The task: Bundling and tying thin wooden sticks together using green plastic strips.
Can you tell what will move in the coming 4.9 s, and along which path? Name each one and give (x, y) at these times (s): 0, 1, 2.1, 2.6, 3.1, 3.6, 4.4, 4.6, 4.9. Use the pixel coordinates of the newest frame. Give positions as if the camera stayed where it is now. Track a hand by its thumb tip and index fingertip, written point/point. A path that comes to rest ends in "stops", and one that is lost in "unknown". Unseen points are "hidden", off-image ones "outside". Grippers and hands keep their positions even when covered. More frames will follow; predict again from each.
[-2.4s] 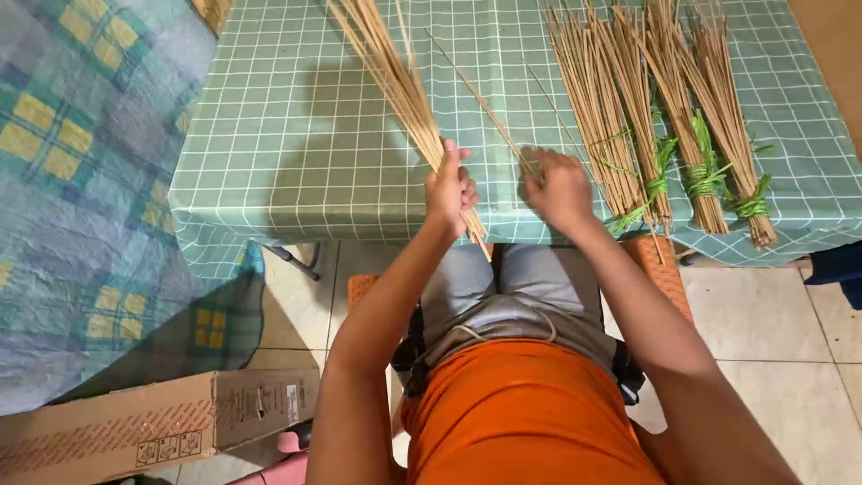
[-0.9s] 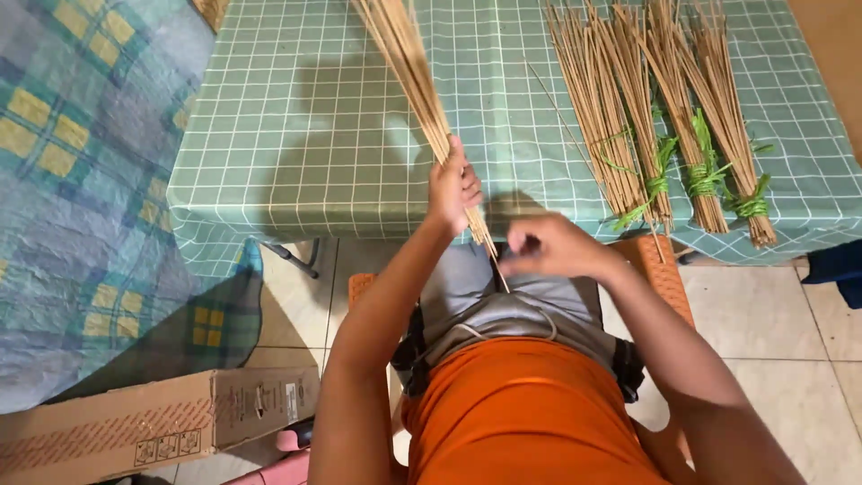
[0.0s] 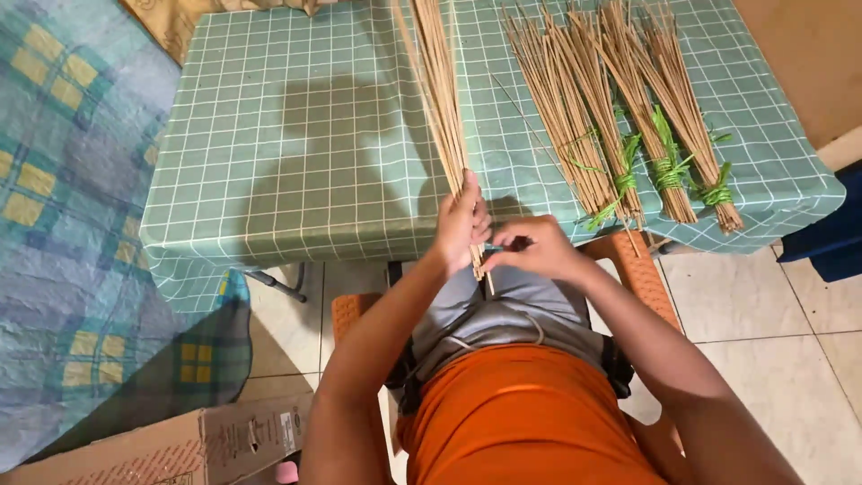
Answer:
untied bunch of thin wooden sticks: (446, 124) (414, 126) (460, 133) (468, 125) (463, 129) (460, 133) (420, 129) stops
left hand: (468, 172)/(477, 204) (448, 160)/(454, 190) (485, 174)/(488, 209) (446, 164)/(483, 195) (445, 163)/(479, 191) (468, 168)/(487, 188) (460, 163)/(463, 195) stops
right hand: (479, 267)/(490, 247) (556, 186)/(556, 182) (487, 272)/(497, 259) (514, 212)/(522, 189) (547, 185)/(557, 184) (477, 254)/(484, 236) (474, 261)/(488, 253) (477, 279)/(486, 244) (473, 259)/(489, 244)

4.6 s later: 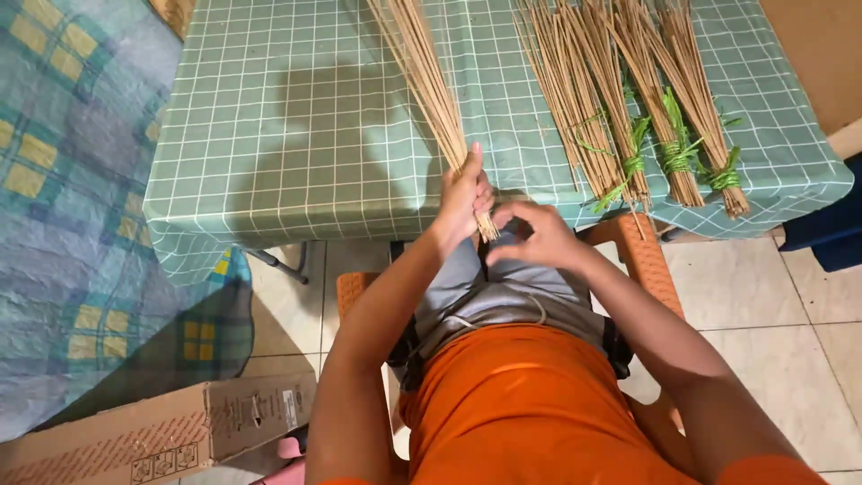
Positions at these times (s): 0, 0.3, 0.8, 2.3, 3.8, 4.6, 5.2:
untied bunch of thin wooden sticks: (434, 105) (435, 98) (457, 98) (446, 96) (430, 94) (419, 98) (420, 102)
left hand: (476, 144)/(477, 177) (474, 138)/(479, 172) (451, 148)/(492, 174) (486, 151)/(485, 183) (475, 148)/(472, 180) (465, 148)/(460, 176) (470, 141)/(465, 169)
right hand: (484, 259)/(493, 223) (480, 239)/(497, 223) (485, 235)/(500, 214) (484, 238)/(485, 233) (582, 159)/(586, 164) (570, 156)/(574, 159) (512, 210)/(505, 216)

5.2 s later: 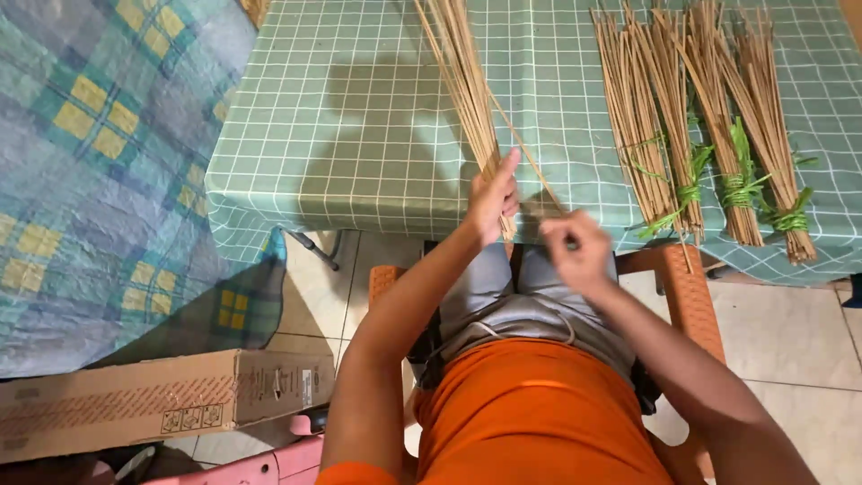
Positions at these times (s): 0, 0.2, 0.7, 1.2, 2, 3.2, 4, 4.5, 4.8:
untied bunch of thin wooden sticks: (471, 108) (481, 108) (500, 112) (475, 96) (482, 98) (474, 100) (482, 105) (489, 107) (496, 107)
left hand: (516, 151)/(507, 178) (518, 151)/(519, 182) (528, 154)/(519, 195) (511, 148)/(501, 185) (514, 151)/(502, 185) (488, 144)/(500, 182) (517, 154)/(523, 178) (537, 161)/(541, 177) (536, 163)/(535, 184)
right hand: (549, 225)/(541, 230) (513, 247)/(519, 249) (534, 230)/(541, 221) (583, 194)/(584, 197) (589, 196)/(580, 194) (640, 181)/(642, 184) (592, 188)/(592, 184) (548, 215)/(545, 207) (526, 225)/(531, 216)

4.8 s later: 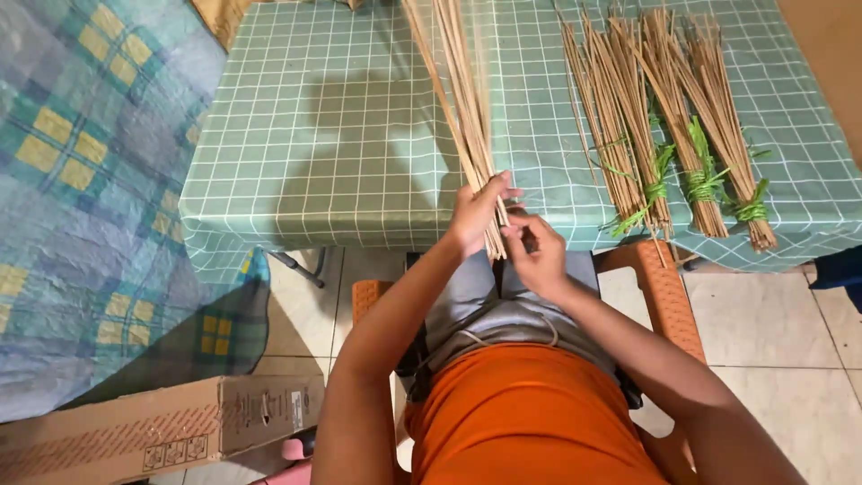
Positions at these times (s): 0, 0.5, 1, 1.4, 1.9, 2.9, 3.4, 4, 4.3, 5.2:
untied bunch of thin wooden sticks: (466, 119) (442, 118) (424, 110) (423, 119) (445, 115) (412, 110) (420, 112) (414, 108) (413, 102) (431, 113)
left hand: (508, 170)/(510, 191) (487, 160)/(489, 200) (481, 156)/(474, 191) (476, 154)/(469, 188) (508, 167)/(497, 179) (479, 156)/(471, 180) (490, 160)/(481, 171) (473, 159)/(469, 182) (474, 161)/(469, 184) (483, 165)/(477, 187)
right hand: (504, 231)/(508, 222) (516, 210)/(506, 212) (610, 183)/(615, 182) (622, 177)/(625, 171) (487, 211)/(487, 208) (590, 182)/(602, 180) (518, 208)/(515, 207) (597, 191)/(611, 195) (619, 185)/(625, 177) (515, 214)/(518, 219)

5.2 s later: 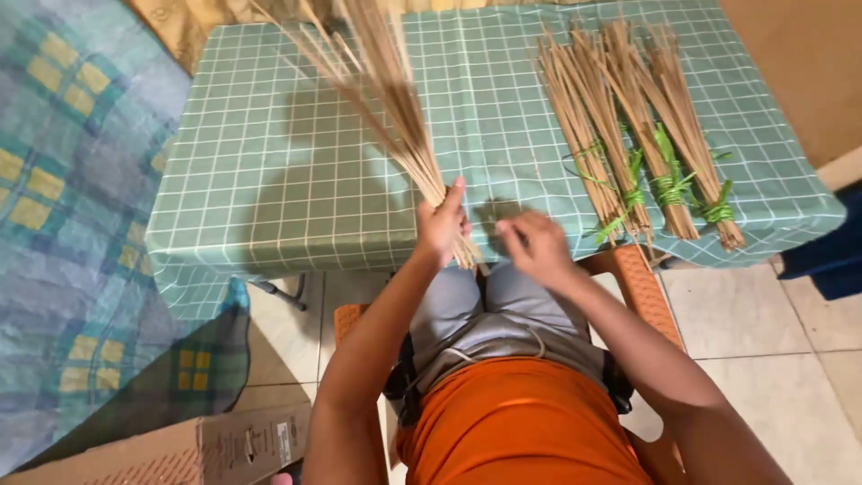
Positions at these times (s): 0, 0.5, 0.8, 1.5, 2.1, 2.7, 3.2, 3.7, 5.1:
untied bunch of thin wooden sticks: (407, 132) (402, 137) (407, 140) (402, 134) (408, 138) (409, 138) (415, 136) (401, 133) (413, 149)
right hand: (497, 228)/(501, 233) (586, 198)/(592, 189) (594, 176)/(597, 174) (467, 242)/(467, 227) (575, 204)/(592, 203) (586, 193)/(595, 185) (463, 242)/(467, 239) (576, 200)/(595, 200) (490, 237)/(476, 239)

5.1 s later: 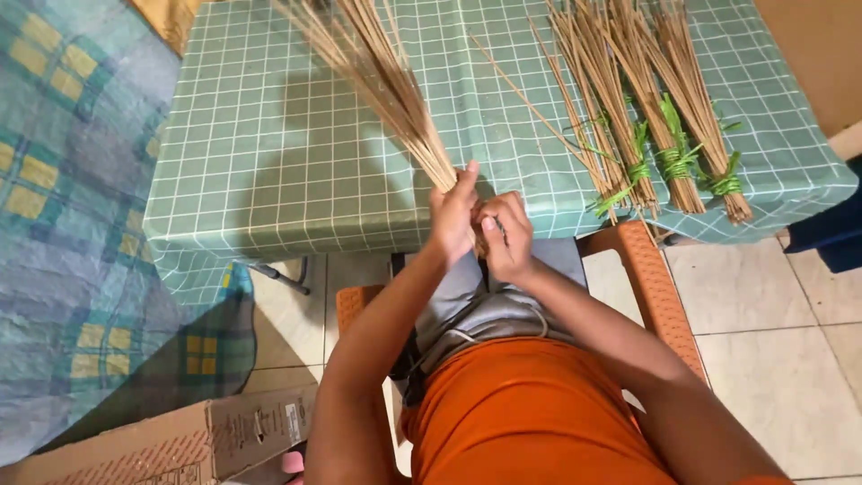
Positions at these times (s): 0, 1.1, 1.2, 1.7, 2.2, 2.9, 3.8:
loose pile of thin wooden sticks: (586, 119) (581, 107) (577, 104) (564, 120) (564, 120) (564, 120) (544, 106)
left hand: (475, 166)/(468, 182) (455, 157)/(448, 186) (451, 154)/(449, 187) (465, 159)/(463, 175) (476, 162)/(467, 177) (448, 153)/(451, 185) (458, 154)/(453, 187)
right hand: (491, 217)/(477, 220) (610, 164)/(612, 155) (602, 162)/(604, 153) (523, 170)/(527, 173) (470, 213)/(479, 214) (605, 179)/(615, 185) (573, 149)/(571, 155)

